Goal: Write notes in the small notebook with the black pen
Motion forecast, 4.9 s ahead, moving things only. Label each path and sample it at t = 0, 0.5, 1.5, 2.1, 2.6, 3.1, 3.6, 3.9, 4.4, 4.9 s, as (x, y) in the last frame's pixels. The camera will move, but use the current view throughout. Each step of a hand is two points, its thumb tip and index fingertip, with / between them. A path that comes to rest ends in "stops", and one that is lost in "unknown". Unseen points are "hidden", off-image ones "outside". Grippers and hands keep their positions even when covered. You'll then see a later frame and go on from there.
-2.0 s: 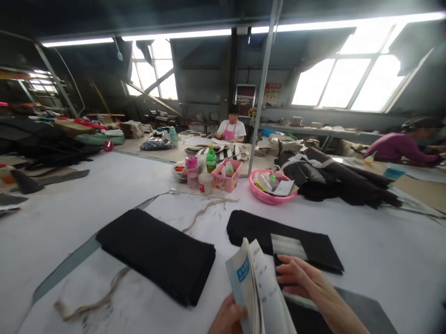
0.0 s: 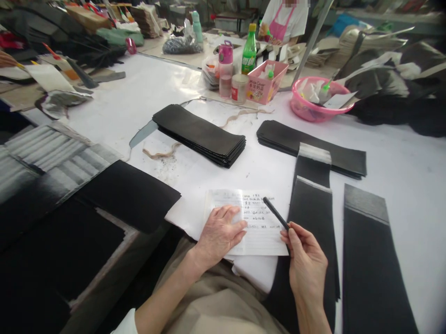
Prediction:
black pen: (279, 217) (283, 239) (318, 246) (306, 244) (302, 236) (302, 237) (303, 237) (303, 237) (308, 247) (289, 260)
black pen cap: (268, 202) (254, 233) (236, 230) (235, 228) stops
left hand: (244, 231)/(248, 225) (244, 240)/(243, 221) (239, 232)/(236, 231) (238, 228)/(237, 228) (237, 227)/(236, 227) (237, 226)/(236, 228) (237, 226)/(237, 227) (234, 225)/(245, 222) (232, 227)/(243, 228) (234, 228)/(243, 227)
right hand: (291, 230)/(292, 224) (294, 238)/(305, 228) (321, 243)/(309, 242) (295, 236)/(294, 228) (293, 228)/(290, 224) (293, 227)/(290, 224) (292, 226)/(290, 224) (294, 228)/(292, 224) (307, 246)/(305, 225) (268, 242)/(269, 249)

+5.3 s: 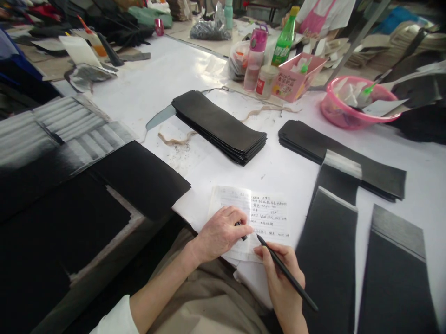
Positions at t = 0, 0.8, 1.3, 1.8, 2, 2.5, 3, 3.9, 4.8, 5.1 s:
right hand: (265, 251)/(269, 248) (262, 249)/(265, 253) (260, 247)/(262, 254) (259, 247)/(262, 252) (259, 247)/(261, 252) (259, 246)/(261, 252) (259, 247)/(260, 254) (260, 246)/(261, 254) stops

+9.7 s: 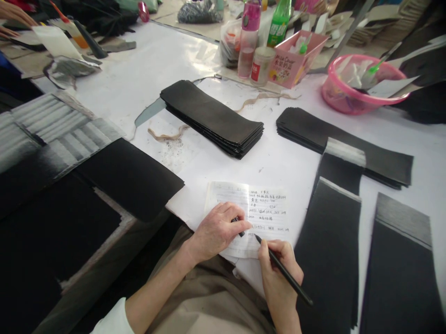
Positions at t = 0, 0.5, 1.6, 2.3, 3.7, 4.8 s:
black pen: (283, 269) (295, 274) (298, 274) (294, 274) (291, 271) (291, 270)
right hand: (264, 242)/(266, 250) (272, 244)/(275, 253) (275, 248)/(277, 251) (272, 248)/(275, 253) (270, 245)/(272, 251) (269, 244)/(273, 250)

